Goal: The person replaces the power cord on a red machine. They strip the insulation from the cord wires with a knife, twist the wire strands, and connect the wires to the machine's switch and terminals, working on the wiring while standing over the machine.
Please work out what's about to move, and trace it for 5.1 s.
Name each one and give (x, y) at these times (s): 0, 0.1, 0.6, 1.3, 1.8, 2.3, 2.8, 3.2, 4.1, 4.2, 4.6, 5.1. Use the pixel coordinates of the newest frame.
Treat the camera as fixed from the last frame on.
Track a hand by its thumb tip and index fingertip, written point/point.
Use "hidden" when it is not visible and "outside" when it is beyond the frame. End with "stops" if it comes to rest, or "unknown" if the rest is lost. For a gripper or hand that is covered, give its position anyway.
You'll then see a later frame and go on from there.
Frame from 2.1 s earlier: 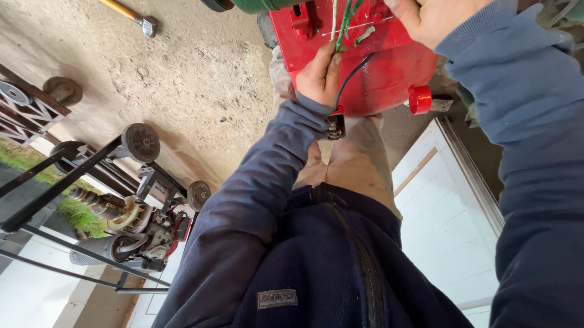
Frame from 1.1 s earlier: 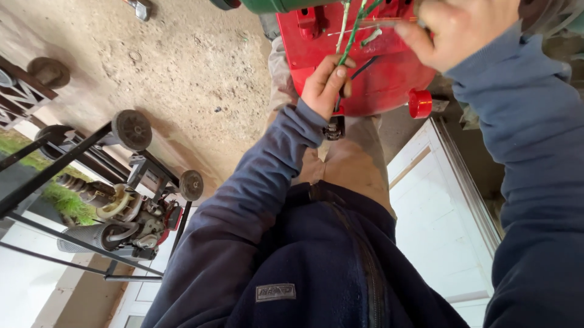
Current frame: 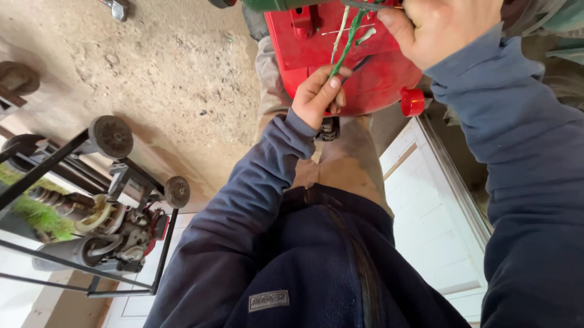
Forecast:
knife with dark handle: (376, 7) (379, 2) (375, 3) hidden hidden (359, 50) (352, 67) (347, 90) (344, 100) (344, 101) (342, 105) (358, 64)
green and white cord wire: (350, 40) (354, 42) (354, 43) (353, 41) (348, 41) (351, 43) (356, 40) (354, 43) (354, 53) (349, 50) (343, 64) (351, 62)
left hand: (334, 77)/(347, 71) (340, 80)/(352, 75) (344, 85)/(353, 78) (343, 81)/(351, 76) (340, 78)/(349, 71) (343, 78)/(351, 69) (342, 81)/(350, 70) (344, 83)/(352, 72) (310, 23)/(357, 26) (298, 31)/(358, 27) (283, 70)/(348, 52) (306, 42)/(363, 38)
right hand: (390, 12)/(408, 10) (396, 13)/(409, 10) (399, 18)/(415, 15) (394, 29)/(410, 30) (379, 35)/(399, 43) (357, 61)/(375, 68) (353, 76)/(373, 80) (349, 89)/(370, 92) (361, 56)/(375, 56) (355, 66)/(372, 68) (345, 112)/(364, 106) (362, 68)/(376, 68)

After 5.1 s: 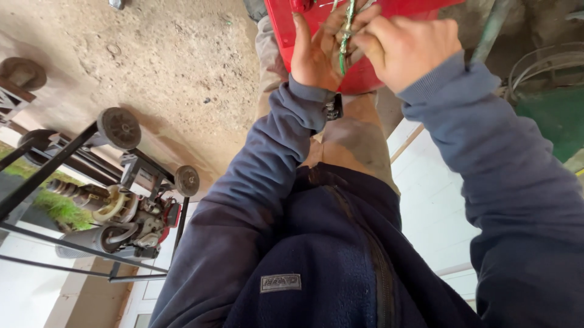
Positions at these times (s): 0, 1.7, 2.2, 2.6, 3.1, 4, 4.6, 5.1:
knife with dark handle: (354, 34) hidden outside (340, 36) outside outside (343, 31) outside
green and white cord wire: (347, 35) (343, 10) (347, 17) (344, 16) (349, 21) (354, 19) (347, 13) (339, 21)
left hand: (298, 17)/(358, 8) (341, 36)/(349, 22) (346, 39)/(349, 1) (339, 44)/(342, 9) (346, 49)/(350, 8) (349, 61)/(352, 19) (342, 63)/(350, 46) (337, 65)/(345, 45)

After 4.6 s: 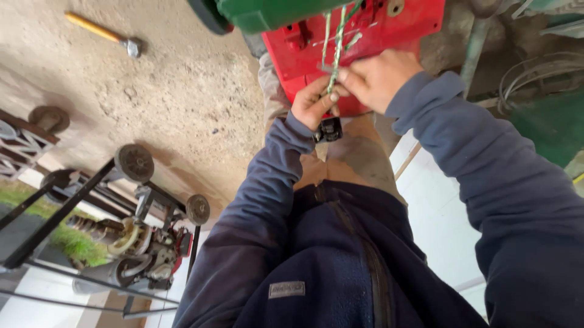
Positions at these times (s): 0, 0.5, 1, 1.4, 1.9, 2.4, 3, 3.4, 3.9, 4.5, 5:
knife with dark handle: (334, 71) (351, 40) (378, 52) (373, 75) (372, 68) (379, 55) (379, 55) (373, 52) (368, 67) (370, 74) (369, 77)
green and white cord wire: (338, 53) (331, 59) (343, 49) (346, 43) (331, 55) (345, 42) (348, 56) (347, 56) (341, 63) (345, 65) (343, 69)
left hand: (336, 95)/(342, 80) (332, 97)/(338, 79) (348, 89)/(340, 50) (349, 46)/(344, 43) (313, 54)/(317, 57) (337, 64)/(339, 53) (345, 63)/(346, 55) (339, 59)/(339, 53) (334, 56)/(338, 59) (332, 52)/(340, 56) (336, 50)/(341, 59)
right hand: (345, 70)/(364, 79) (359, 44)/(377, 48) (361, 71)/(363, 57) (352, 79)/(355, 71) (353, 77)/(349, 76) (352, 60)/(353, 52) (356, 51)/(357, 46) (354, 50)/(352, 54) (340, 81)/(345, 66) (346, 80)/(344, 73) (352, 79)/(346, 75)

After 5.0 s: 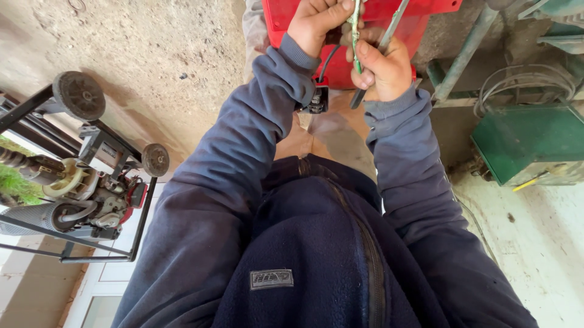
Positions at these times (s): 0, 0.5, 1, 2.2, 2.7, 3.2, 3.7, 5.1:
knife with dark handle: (384, 44) (382, 31) (355, 72) (407, 37) (407, 73) (356, 102) (274, 50) (383, 79)
green and white cord wire: (355, 29) (357, 24) (378, 22) (379, 11) (374, 32) (391, 15) (391, 15) (388, 29)
left hand: (351, 2)/(355, 15) (310, 22)/(321, 23) (169, 19)/(175, 17) outside outside/(371, 6) (336, 26)/(345, 10) (253, 45)/(258, 31) (392, 28)/(381, 44)
right hand: (364, 43)/(357, 38) (364, 38)/(351, 15) outside (383, 19)/(390, 19) (385, 64)/(387, 63) (347, 97)/(345, 88) (271, 50)/(274, 40) (390, 54)/(393, 47)

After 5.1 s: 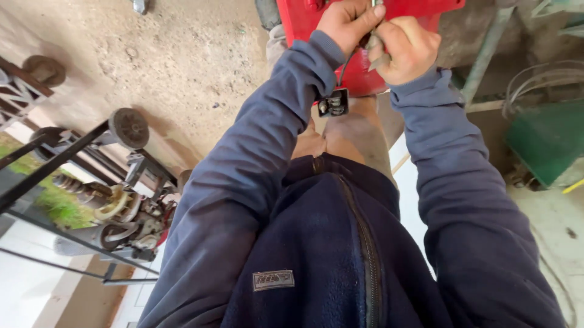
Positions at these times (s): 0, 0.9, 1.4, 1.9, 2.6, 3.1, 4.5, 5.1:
knife with dark handle: (376, 62) (444, 23) outside (402, 23) (399, 14) (383, 33) (373, 83) (313, 68)
green and white cord wire: (374, 9) (366, 14) (372, 9) (362, 18) (366, 22) (372, 13) (365, 22) (383, 12)
left hand: (382, 11)/(375, 31) (357, 17)/(369, 18) (364, 20)/(368, 32) (357, 17)/(364, 25) (358, 27)/(364, 35) (368, 26)/(371, 30) (351, 29)/(357, 30) (288, 64)/(299, 61)
right hand: (380, 36)/(381, 26) (419, 10)/(422, 12) outside (376, 22)/(371, 15) (373, 21)/(369, 24) (379, 27)/(384, 20) (362, 84)/(362, 82) (302, 69)/(312, 62)

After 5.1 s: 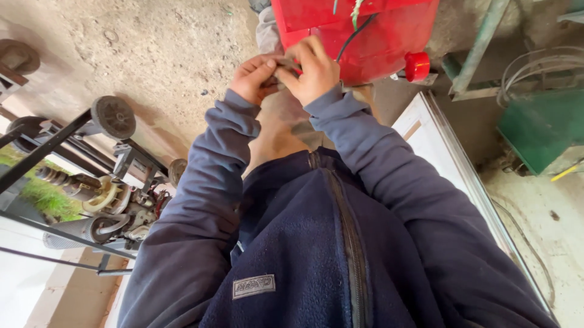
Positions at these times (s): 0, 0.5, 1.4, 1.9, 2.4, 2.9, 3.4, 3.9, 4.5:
knife with dark handle: (292, 66) hidden hidden hidden (310, 48) (399, 31) (391, 28) (412, 47) (398, 38)
green and white cord wire: (357, 9) (357, 9) (347, 25) (359, 9) (359, 9) (359, 9) (360, 13) (375, 11) (367, 20)
left hand: (268, 60)/(279, 57) (149, 31)/(132, 11) (352, 3)/(355, 13) (307, 24)/(319, 9) (295, 51)/(298, 39) (183, 41)/(187, 31) (266, 20)/(266, 12) (360, 20)/(365, 8) outside/(371, 5)
right hand: (281, 67)/(291, 59) (375, 4)/outside (341, 69)/(340, 62) (310, 60)/(309, 47) (296, 53)/(296, 43) (368, 19)/outside (368, 17)/(367, 18) (387, 39)/(382, 34) (376, 21)/(377, 21)

